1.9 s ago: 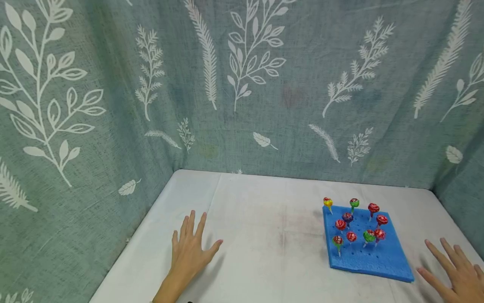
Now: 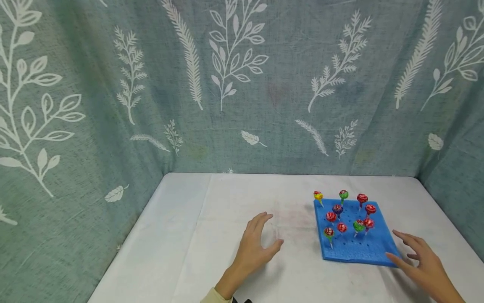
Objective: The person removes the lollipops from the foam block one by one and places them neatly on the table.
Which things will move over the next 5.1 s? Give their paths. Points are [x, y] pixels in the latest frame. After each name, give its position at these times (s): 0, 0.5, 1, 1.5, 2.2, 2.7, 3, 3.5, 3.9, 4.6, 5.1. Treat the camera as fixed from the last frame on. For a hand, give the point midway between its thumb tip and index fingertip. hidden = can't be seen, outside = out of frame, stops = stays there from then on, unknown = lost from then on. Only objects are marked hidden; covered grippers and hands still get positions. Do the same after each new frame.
green-wrapped lollipop: [329, 234] [329, 234] [329, 234] [329, 233] [336, 238] [333, 233] [325, 227] [314, 214] [310, 209] [309, 200] [308, 198]
left hand: [269, 226] [295, 232] [311, 232] [322, 233] [331, 239] [328, 233] [320, 226] [308, 213] [304, 207] [303, 198] [302, 194]
right hand: [378, 239] [368, 241] stops

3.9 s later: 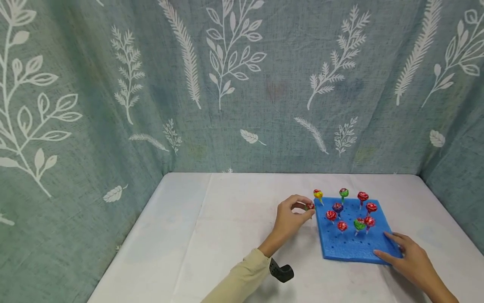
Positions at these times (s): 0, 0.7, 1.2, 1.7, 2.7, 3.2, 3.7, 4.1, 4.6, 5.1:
green-wrapped lollipop: [310, 207] [308, 198] [307, 196] [303, 196] [301, 199] [300, 199] [299, 199] [299, 199] [300, 209] [300, 209]
left hand: [303, 206] [302, 197] [302, 192] [298, 189] [294, 197] [293, 196] [293, 196] [292, 193] [294, 189] [300, 189]

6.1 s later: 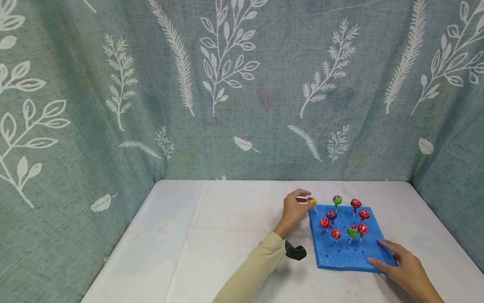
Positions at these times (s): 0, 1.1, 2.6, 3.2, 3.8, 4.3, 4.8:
yellow-wrapped lollipop: [312, 202] [317, 200] [305, 193] [296, 192] [292, 194] [288, 195] [286, 198]
left hand: [304, 198] [310, 197] [298, 191] [290, 190] [286, 191] [283, 191] [282, 194]

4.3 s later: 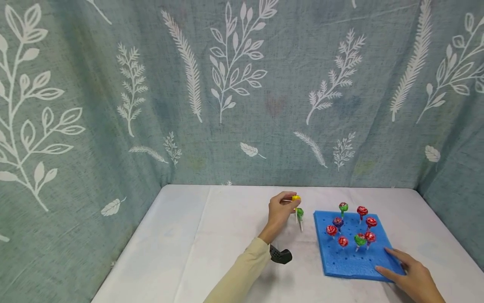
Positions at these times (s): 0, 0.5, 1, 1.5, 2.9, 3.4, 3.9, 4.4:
yellow-wrapped lollipop: [296, 200] [293, 203] [289, 205] [288, 207] [286, 210] [285, 210] [286, 214] [286, 214]
left hand: [290, 197] [288, 200] [282, 202] [280, 204] [280, 209] [279, 208] [279, 204] [287, 202]

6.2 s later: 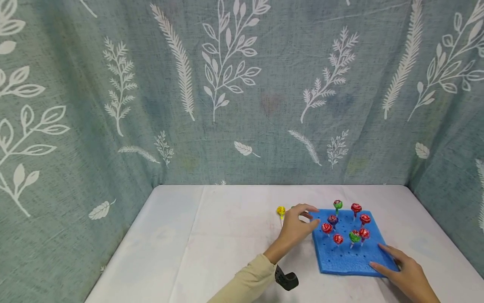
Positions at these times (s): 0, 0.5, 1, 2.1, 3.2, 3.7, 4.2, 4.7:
red-wrapped lollipop: [327, 228] [327, 228] [327, 229] [329, 227] [316, 212] [306, 209] [298, 206] [292, 205]
left hand: [311, 215] [317, 223] [320, 226] [322, 226] [310, 210] [301, 206] [291, 204] [285, 202]

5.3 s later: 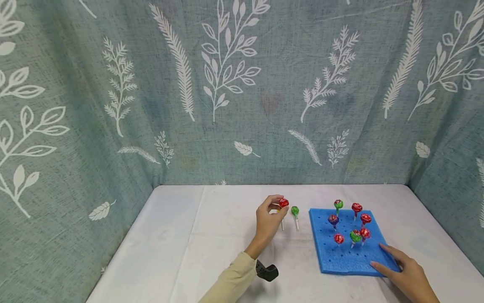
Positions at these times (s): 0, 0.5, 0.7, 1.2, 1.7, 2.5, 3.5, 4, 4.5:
red-wrapped lollipop: [284, 204] [278, 204] [276, 205] [273, 207] [270, 208] [268, 209] stops
left hand: [277, 201] [271, 202] [269, 201] [266, 203] [262, 204] [261, 206] stops

